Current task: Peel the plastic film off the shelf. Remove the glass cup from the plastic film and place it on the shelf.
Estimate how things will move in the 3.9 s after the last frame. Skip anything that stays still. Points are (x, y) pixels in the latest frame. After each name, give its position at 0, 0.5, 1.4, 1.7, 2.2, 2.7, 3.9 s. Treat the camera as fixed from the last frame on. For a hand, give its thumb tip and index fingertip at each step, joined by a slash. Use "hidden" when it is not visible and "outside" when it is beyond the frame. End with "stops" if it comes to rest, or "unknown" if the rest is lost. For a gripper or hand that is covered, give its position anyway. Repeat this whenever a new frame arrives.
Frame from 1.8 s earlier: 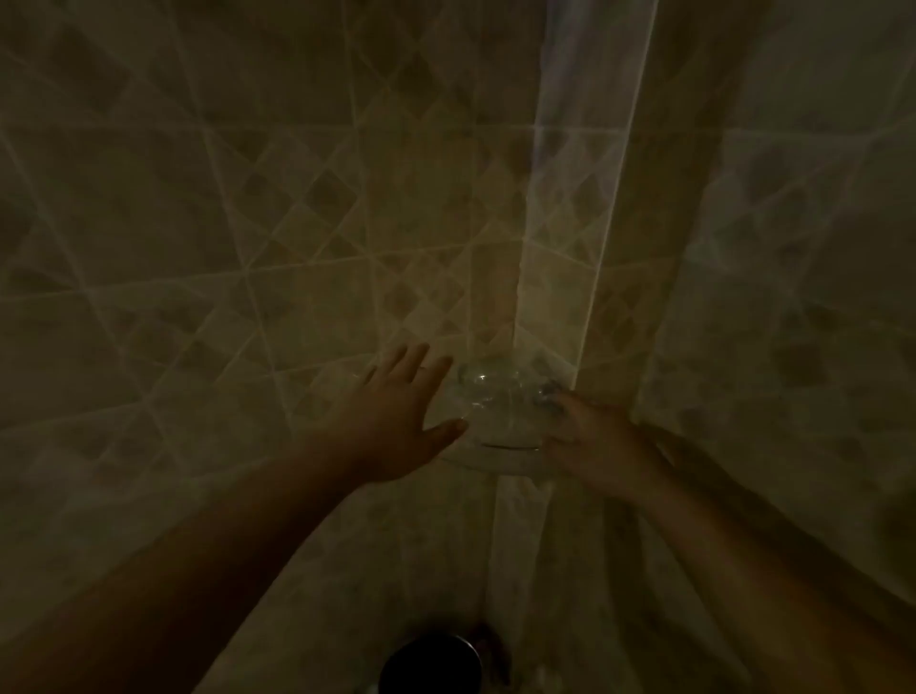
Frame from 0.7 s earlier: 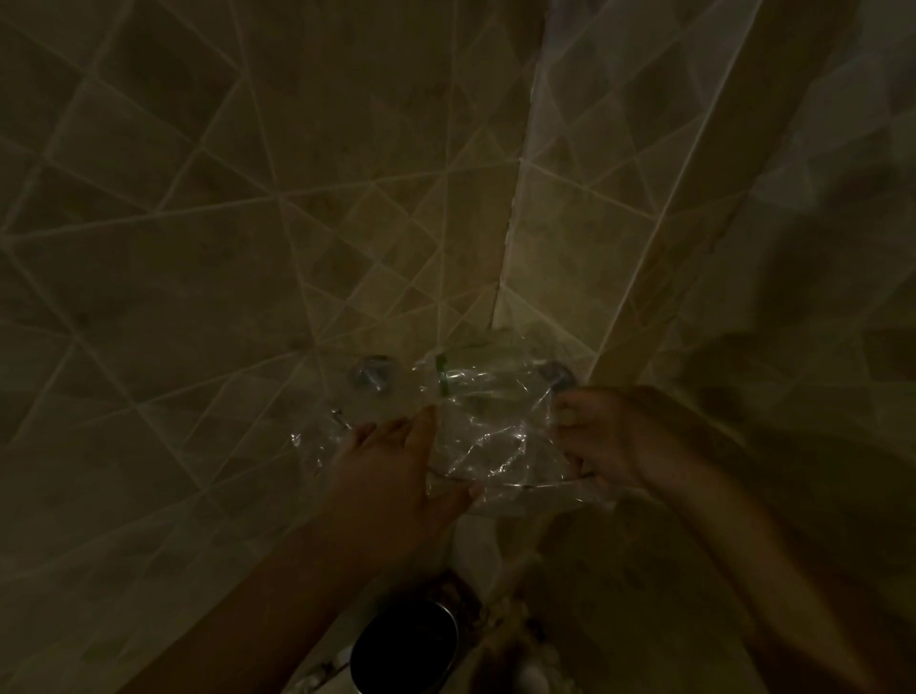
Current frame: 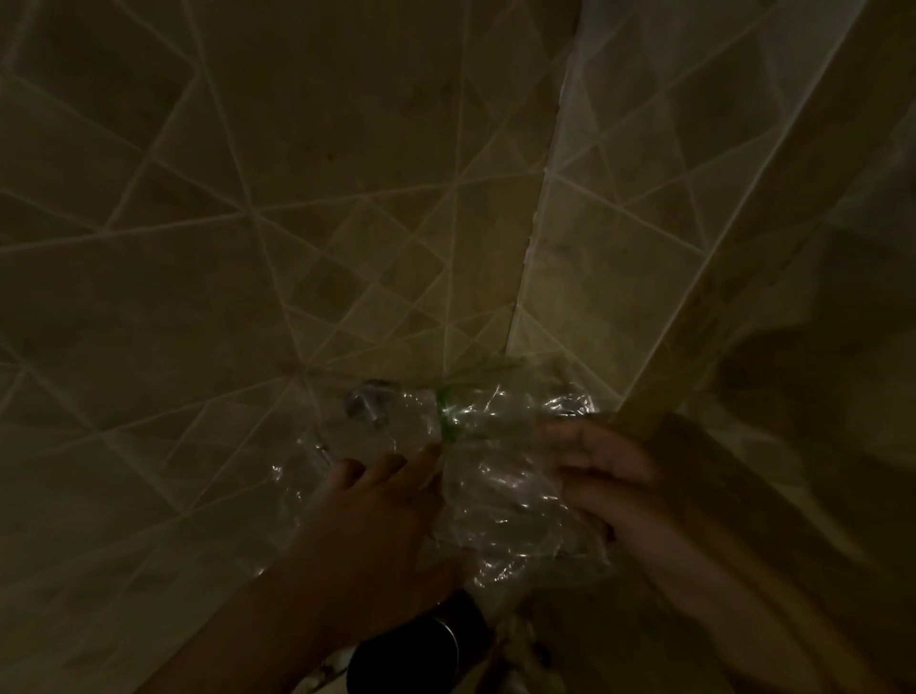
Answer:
clear plastic film: (458, 484) (466, 490) (482, 514) (479, 518) (483, 531) (488, 550) (478, 521)
green glass cup: (490, 409) (490, 409) (490, 409) (490, 409) (490, 409) hidden (660, 425)
clear glass cup: hidden hidden hidden hidden (561, 315) (496, 345) (513, 341)
left hand: (476, 563)/(441, 504) (468, 540)/(456, 481) (448, 549)/(477, 481) (448, 553)/(469, 482) (526, 482)/(523, 379) (510, 503)/(505, 400) (505, 589)/(519, 516)
right hand: (548, 487)/(526, 429) (552, 449)/(552, 430) (616, 458)/(622, 408) (670, 442)/(667, 421) (580, 276)/(561, 258) (492, 361)/(497, 358) (682, 431)/(683, 454)

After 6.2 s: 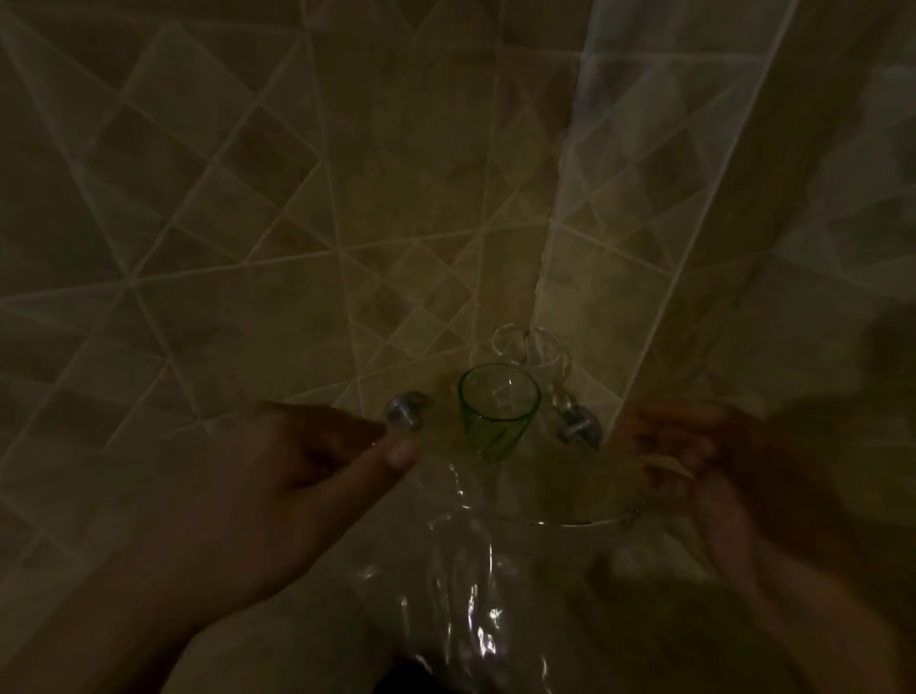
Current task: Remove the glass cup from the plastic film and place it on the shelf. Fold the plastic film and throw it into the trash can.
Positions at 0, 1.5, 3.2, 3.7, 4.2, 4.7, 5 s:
clear plastic film: (494, 572) (532, 470) (495, 513) (541, 644) outside outside outside
left hand: (402, 432)/(392, 468) (489, 457)/(511, 380) (382, 530)/(403, 522) (407, 629)/(411, 637) outside outside outside
right hand: (667, 429)/(636, 428) (525, 432)/(519, 363) (624, 540)/(622, 492) (652, 618)/(644, 590) outside (697, 684)/(678, 678) outside/(724, 671)

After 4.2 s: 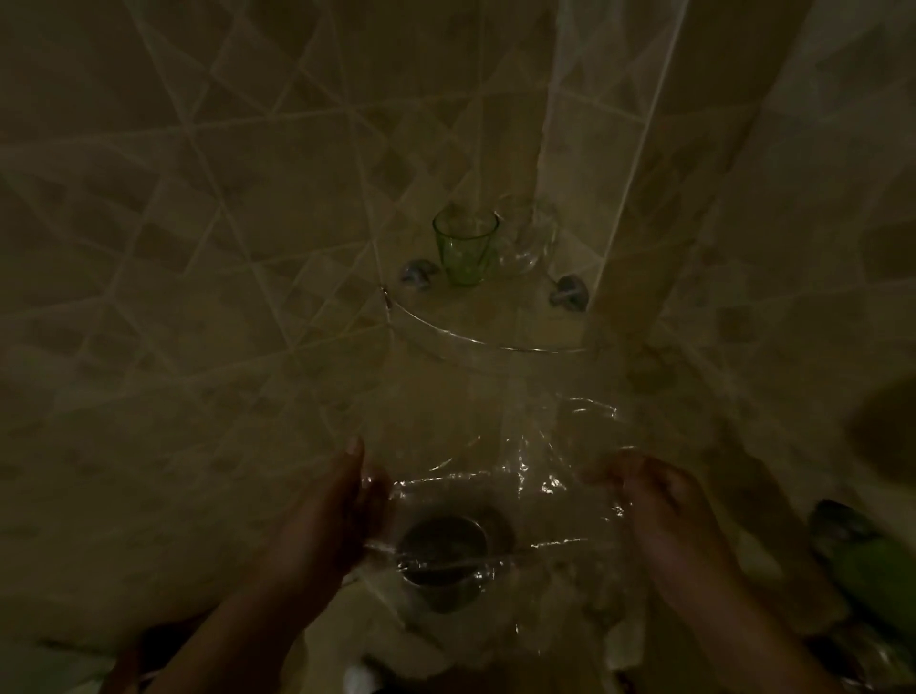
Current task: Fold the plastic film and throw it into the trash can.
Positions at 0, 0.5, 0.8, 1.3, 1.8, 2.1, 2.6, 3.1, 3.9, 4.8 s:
clear plastic film: (498, 508) (503, 507) (513, 495) (528, 497) (524, 500) (522, 491) (537, 439) (542, 487) (522, 503) (447, 548)
left hand: (365, 445)/(390, 486) (373, 444)/(391, 471) (379, 446)/(404, 462) (405, 486)/(411, 440) (395, 475)/(401, 479) (461, 384)/(464, 390) (511, 497)/(438, 375) (459, 472)/(464, 474) (411, 474)/(402, 444) (429, 585)/(422, 569)
right hand: (622, 454)/(584, 467) (611, 443)/(601, 445) (644, 442)/(632, 432) (652, 473)/(659, 394) (654, 494)/(650, 483) (636, 513)/(625, 431) (583, 462)/(574, 444) (614, 480)/(597, 472) (574, 505)/(566, 490) (476, 568)/(480, 561)

